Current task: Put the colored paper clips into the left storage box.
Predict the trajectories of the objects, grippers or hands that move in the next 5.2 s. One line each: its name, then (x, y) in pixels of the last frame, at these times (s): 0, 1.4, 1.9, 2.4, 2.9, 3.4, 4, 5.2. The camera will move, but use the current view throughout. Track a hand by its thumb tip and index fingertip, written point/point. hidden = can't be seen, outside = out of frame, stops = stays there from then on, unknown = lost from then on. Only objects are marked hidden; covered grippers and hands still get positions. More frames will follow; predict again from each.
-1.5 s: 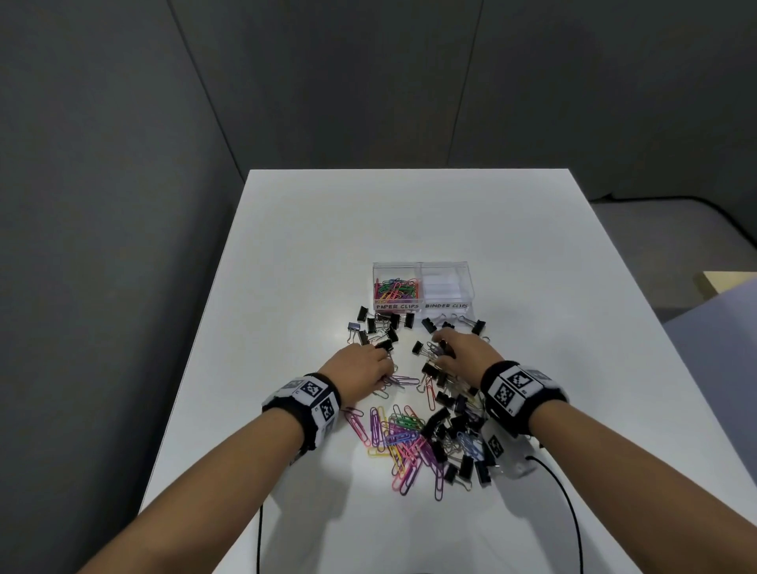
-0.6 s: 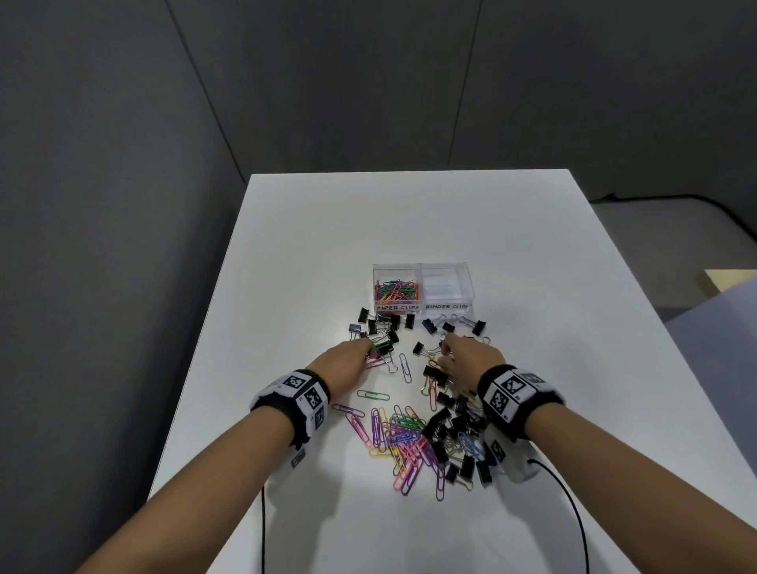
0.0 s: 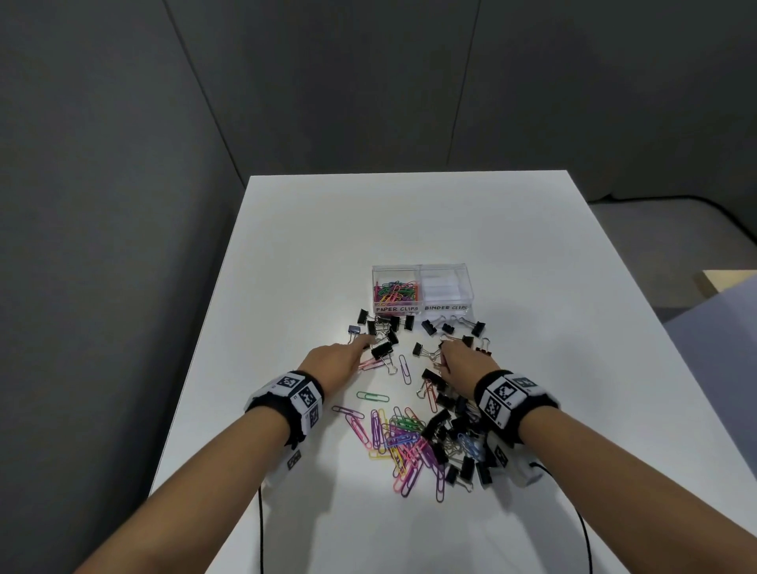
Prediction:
left hand: (357, 353)/(368, 338) (347, 367)/(353, 367) (361, 412)/(355, 409) (367, 372)/(364, 370) (369, 309)/(365, 312) (379, 273)/(383, 275) (408, 293)/(420, 280) (388, 398)/(401, 373)
right hand: (444, 363)/(446, 362) (423, 387)/(425, 381) (402, 418)/(419, 403) (421, 375)/(426, 375) (418, 266)/(412, 270) (413, 276)/(404, 268) (446, 359)/(439, 354) (459, 372)/(470, 377)

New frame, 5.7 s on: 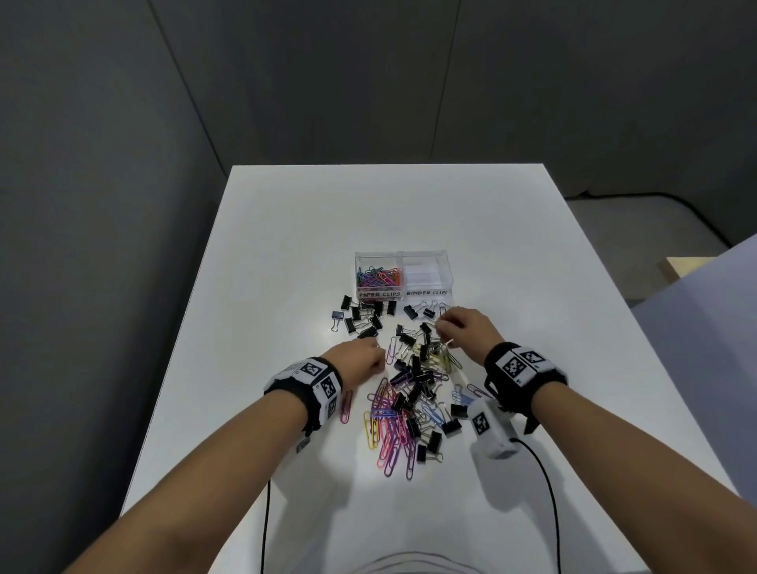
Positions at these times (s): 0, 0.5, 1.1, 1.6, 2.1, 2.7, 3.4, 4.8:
left hand: (379, 362)/(378, 364) (367, 361)/(386, 337) (389, 343)/(391, 335) (358, 346)/(373, 339) (353, 368)/(353, 360) (341, 366)/(353, 353) (357, 397)/(350, 392) (365, 421)/(377, 401)
right hand: (440, 321)/(436, 329) (446, 365)/(465, 351) (442, 360)/(452, 365) (465, 341)/(458, 335) (475, 394)/(481, 388) (482, 384)/(476, 385) (446, 390)/(455, 395) (440, 407)/(459, 399)

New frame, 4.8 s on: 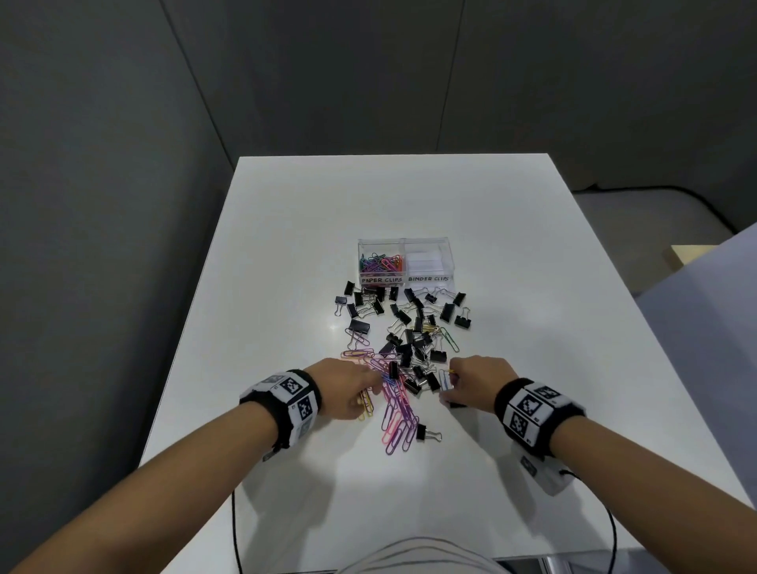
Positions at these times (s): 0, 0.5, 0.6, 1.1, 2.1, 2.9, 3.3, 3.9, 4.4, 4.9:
bunch of yellow and purple paper clips: hidden hidden hidden hidden (361, 377) (363, 261) (361, 251) hidden hidden hidden
bunch of mixed-color paper clips: hidden hidden hidden (445, 337) hidden (390, 245) (378, 255) hidden hidden hidden
left hand: (366, 400)/(378, 382) (370, 367)/(365, 357) (369, 367)/(364, 356) (353, 352)/(362, 343) (361, 375)/(356, 365) (353, 259)/(361, 256) (349, 248)/(361, 243) (377, 265)/(381, 264) (332, 358)/(337, 347) (335, 346)/(344, 346)
right hand: (440, 388)/(459, 381) (435, 361)/(452, 360) (437, 359)/(452, 358) (445, 346)/(444, 337) (411, 397)/(414, 392) (394, 246)/(389, 244) (387, 257)/(373, 240) (404, 352)/(396, 344) (415, 464)/(389, 443) (394, 425)/(387, 413)

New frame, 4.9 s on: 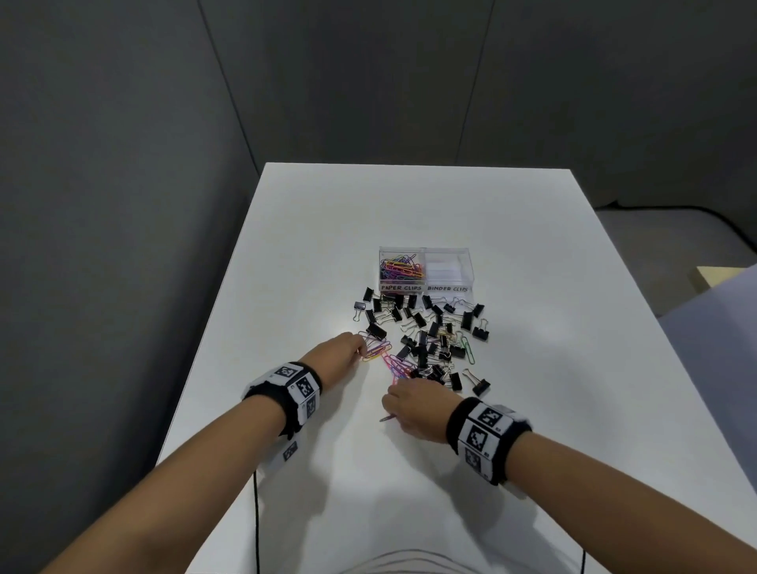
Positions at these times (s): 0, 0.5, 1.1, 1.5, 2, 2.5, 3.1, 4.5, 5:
bunch of pink and purple paper clips: (388, 417) (400, 391) (414, 361) (423, 343) (424, 349) (424, 356) hidden hidden (426, 366)
left hand: (353, 351)/(362, 352) (379, 344)/(378, 337) (373, 348)/(381, 340) (380, 350)/(379, 347) (403, 365)/(402, 352) (393, 365)/(392, 356) (398, 370)/(393, 360) (374, 343)/(382, 340) (398, 343)/(364, 356)
right hand: (409, 433)/(403, 420) (435, 349)/(434, 355) (408, 354)/(410, 354) (424, 348)/(418, 338) (432, 353)/(439, 357) (414, 358)/(413, 342) (424, 370)/(429, 359) (444, 350)/(438, 354) (422, 369)/(432, 359)

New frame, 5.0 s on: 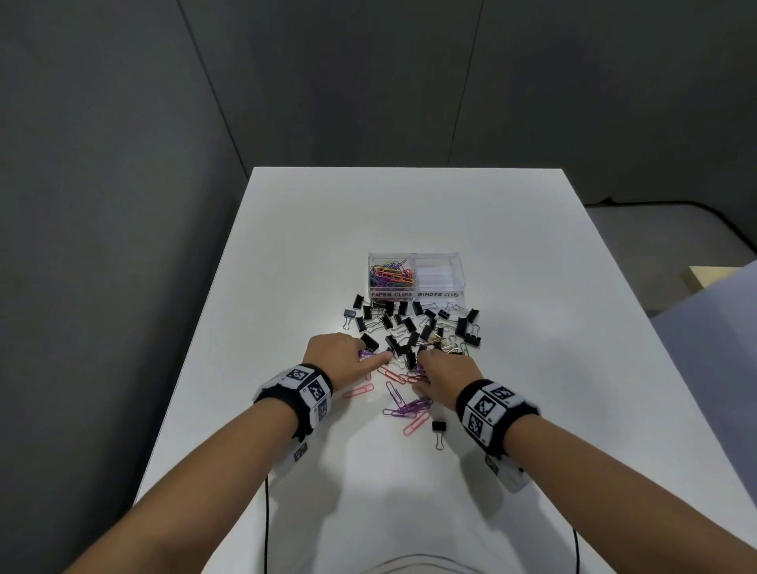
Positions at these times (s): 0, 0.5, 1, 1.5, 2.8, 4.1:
bunch of pink and purple paper clips: (418, 374) (424, 363) (421, 400) (422, 387) (417, 404) (463, 343)
bunch of multicolored paper clips: (365, 355) (365, 363) (365, 370) (366, 368) (360, 372) (395, 376)
left hand: (388, 352)/(354, 366) (359, 344)/(348, 355) (373, 373)/(371, 356) (369, 364)/(363, 354) (363, 365)/(348, 365) (396, 381)/(385, 366)
right hand: (413, 378)/(424, 367) (423, 363)/(422, 355) (416, 409)/(416, 390) (421, 389)/(422, 386) (415, 405)/(422, 404) (467, 348)/(462, 339)

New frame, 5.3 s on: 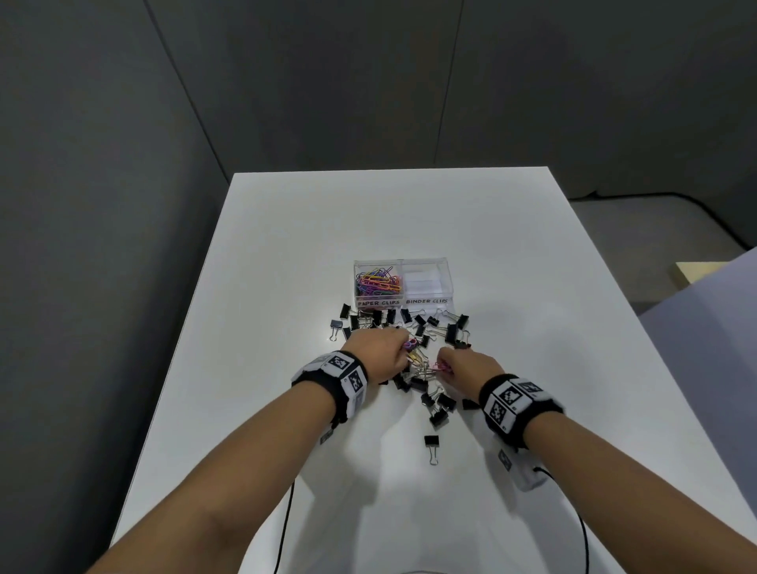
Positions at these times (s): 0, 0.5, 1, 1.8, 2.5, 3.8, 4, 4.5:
bunch of pink and purple paper clips: (442, 369) (449, 369) (451, 359) (465, 364) (455, 369) (367, 275) (380, 277) (380, 277)
bunch of multicolored paper clips: (409, 346) (419, 343) (393, 335) (418, 354) (415, 358) (330, 329) (346, 319) (392, 274)
left hand: (408, 346)/(397, 341) (417, 345)/(416, 331) (394, 337)/(391, 323) (410, 353)/(406, 344) (408, 350)/(402, 345) (332, 332)/(327, 330) (348, 321)/(337, 323) (390, 274)/(394, 268)
right hand: (437, 366)/(441, 362) (440, 378)/(444, 362) (446, 361)/(455, 362) (465, 367)/(467, 366) (459, 371)/(464, 368) (378, 282)/(370, 265) (379, 271)/(370, 255) (456, 341)/(465, 308)

